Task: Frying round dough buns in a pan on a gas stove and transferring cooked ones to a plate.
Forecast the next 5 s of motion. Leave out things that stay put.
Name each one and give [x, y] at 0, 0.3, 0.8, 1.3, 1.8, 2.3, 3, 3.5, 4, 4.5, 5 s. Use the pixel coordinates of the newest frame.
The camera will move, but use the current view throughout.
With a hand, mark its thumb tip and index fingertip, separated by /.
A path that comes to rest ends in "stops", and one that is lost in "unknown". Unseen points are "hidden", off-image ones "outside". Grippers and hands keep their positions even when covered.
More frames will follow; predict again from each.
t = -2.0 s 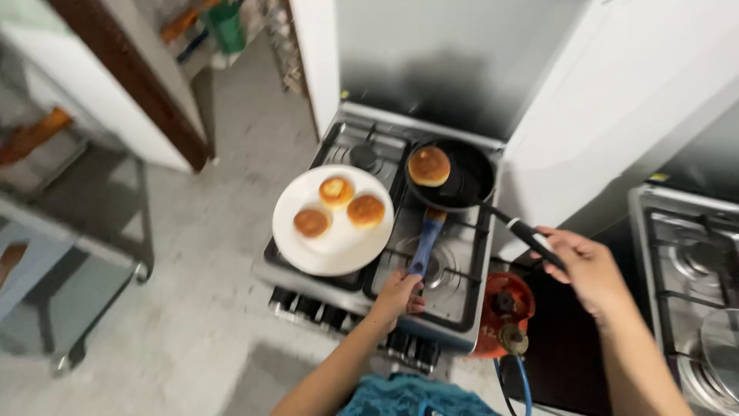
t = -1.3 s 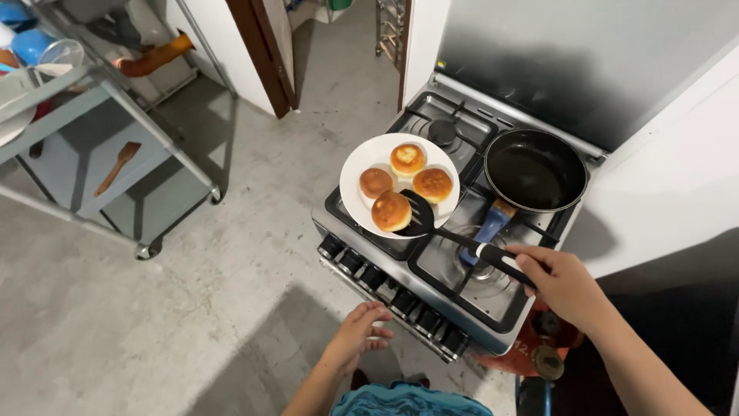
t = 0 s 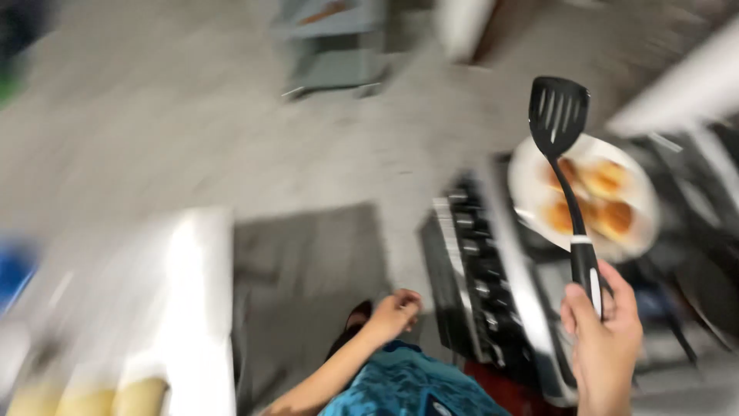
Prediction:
black slotted spatula: [570, 202] [335, 250] [200, 320] [194, 321] [178, 314] stops
round dough bun: hidden outside outside outside outside outside outside [160, 403] [173, 387] [263, 397] [710, 384]
left hand: [417, 305]/[419, 302] [361, 371]/[364, 368] outside outside outside outside outside outside outside outside outside/[467, 415]
right hand: [574, 286]/[591, 263] [385, 297]/[383, 267] [244, 353]/[236, 325] [251, 348]/[233, 326] outside [218, 400]/[208, 373] outside/[170, 374] [183, 403]/[176, 368] [181, 385]/[186, 355] [271, 388]/[271, 354] [668, 362]/[687, 329]

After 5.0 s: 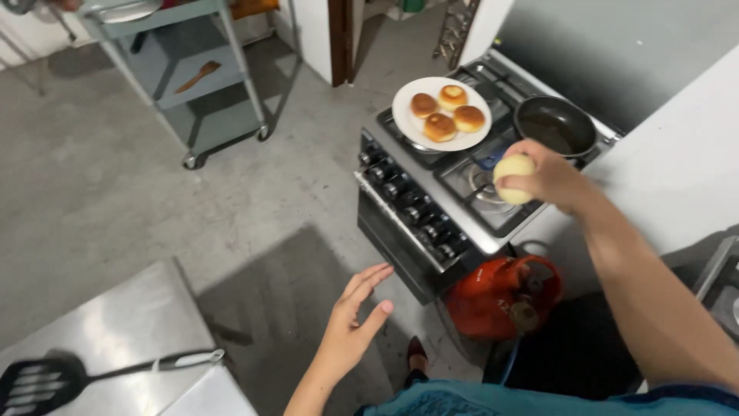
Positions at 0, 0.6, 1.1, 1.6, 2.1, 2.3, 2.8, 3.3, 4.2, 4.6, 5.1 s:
round dough bun: [515, 178] [559, 131] [553, 135] stops
round dough bun: outside outside outside outside outside outside outside outside [202, 401] [336, 319] [522, 168]
left hand: [391, 301]/[391, 269] [414, 260]/[412, 245] [400, 269]/[397, 255] [374, 303]/[374, 294] outside outside outside outside outside/[213, 402] [309, 316]/[337, 302] [452, 199]/[475, 198]
right hand: [499, 185]/[502, 163] [543, 141]/[554, 127] [552, 135]/[556, 125] unknown

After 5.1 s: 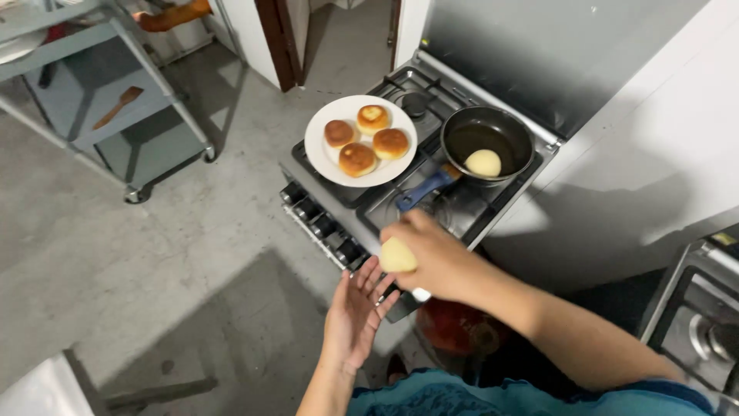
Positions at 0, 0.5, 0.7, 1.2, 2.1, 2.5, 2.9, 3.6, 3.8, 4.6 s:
black slotted spatula: outside outside outside outside outside outside outside outside outside [113, 367]
black frying pan with blue handle: [487, 144] [487, 144] [487, 144] [487, 144] [487, 144] [485, 143] [482, 142] [478, 140] [483, 119] [500, 135]
round dough bun: [397, 255] [487, 129] [482, 133] stops
left hand: [343, 272]/[377, 261] [311, 266]/[337, 257] [292, 280]/[317, 271] [270, 302]/[295, 293] [230, 322]/[262, 308] [222, 380]/[247, 362] [150, 414]/outside [75, 392]/[62, 397] outside [188, 393]/[170, 387]
right hand: [400, 281]/[385, 244] [482, 137]/[484, 116] [476, 137]/[482, 120] [484, 125]/[492, 109] [430, 186]/[416, 197] [409, 182]/[418, 185] [409, 170]/[417, 172] [439, 193]/[443, 201] [452, 179]/[456, 185] [364, 282]/[362, 294]

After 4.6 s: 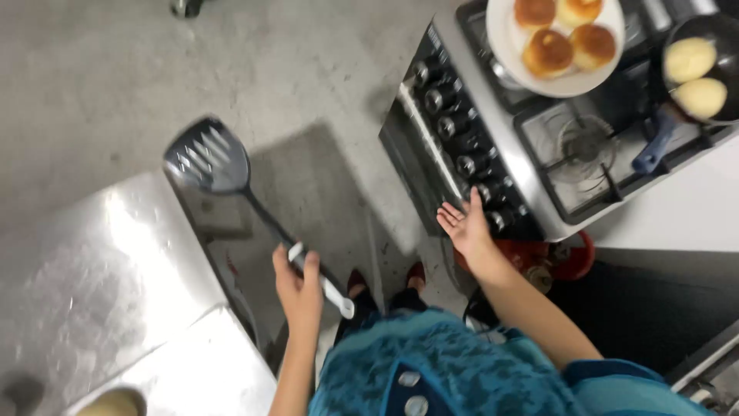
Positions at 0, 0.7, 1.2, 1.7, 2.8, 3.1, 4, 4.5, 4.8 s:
black slotted spatula: [266, 216] [291, 209] outside outside outside outside outside outside outside
black frying pan with blue handle: [704, 72] [704, 72] [704, 72] [730, 54] outside outside outside outside outside
left hand: [311, 254]/[290, 243] [312, 239]/[291, 232] [604, 185]/[601, 164] [667, 146]/[635, 130] [630, 136]/[607, 126] [644, 130]/[631, 134] [667, 119]/[654, 123] [641, 129]/[629, 135] [639, 128]/[625, 138]
right hand: [470, 192]/[456, 203] [479, 181]/[468, 189] [611, 203]/[584, 188] outside outside outside outside outside outside

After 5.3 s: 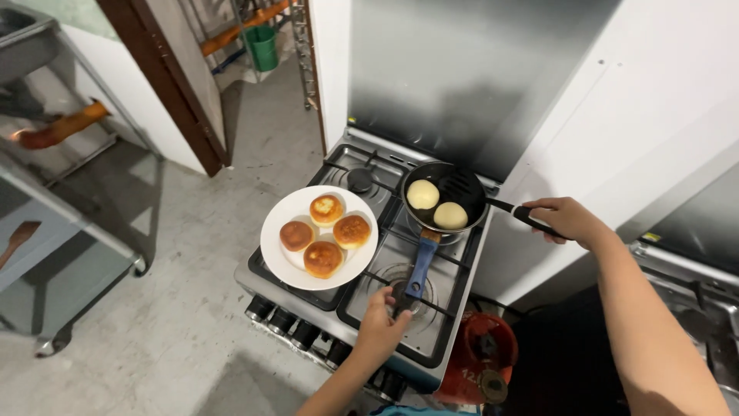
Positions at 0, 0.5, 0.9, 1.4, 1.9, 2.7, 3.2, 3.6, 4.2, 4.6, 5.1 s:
black slotted spatula: [499, 205] [505, 203] [507, 217] [491, 211] [486, 219] [522, 205] [549, 213] [541, 214] [529, 220] [520, 215] [522, 225]
round dough bun: [423, 194] [420, 199] [423, 200] [428, 191] [468, 184] stops
left hand: [407, 313]/[388, 288] [400, 313]/[381, 291] [403, 313]/[385, 290] [406, 312]/[389, 290] [409, 311]/[393, 289] [428, 289]/[413, 267] [414, 280]/[400, 274] [409, 282]/[394, 282] [410, 282]/[395, 282] [411, 282]/[396, 282] [408, 269]/[390, 271]
right hand: [532, 215]/[521, 212] [547, 216]/[533, 209] [553, 235]/[541, 225] [530, 241]/[519, 221] [521, 245]/[512, 229] [554, 250]/[548, 228] [580, 262]/[578, 238] [575, 262]/[573, 239] [565, 259]/[559, 239] [559, 234]/[550, 221] [570, 240]/[558, 233]

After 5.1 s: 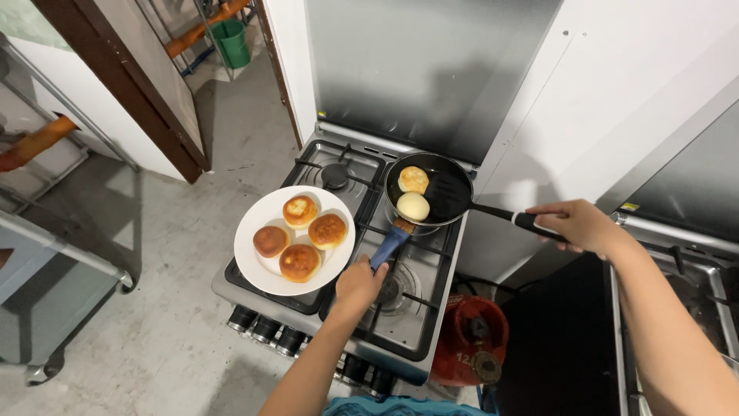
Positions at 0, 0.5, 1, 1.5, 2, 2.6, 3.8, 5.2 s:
black slotted spatula: [492, 210] [484, 204] [486, 216] [480, 201] [467, 208] [477, 209] [518, 216] [517, 224]
left hand: [384, 264]/[367, 267] [382, 268]/[365, 266] [382, 276]/[361, 261] [382, 278]/[360, 263] [382, 279]/[360, 262] [382, 258]/[381, 265] [402, 261]/[404, 281] [394, 257]/[397, 276]
right hand: [539, 222]/[527, 216] [532, 224]/[521, 215] [532, 238]/[522, 228] [520, 229]/[511, 215] [508, 223]/[499, 209] [513, 242]/[508, 222] [559, 274]/[559, 253] [559, 276]/[555, 258]

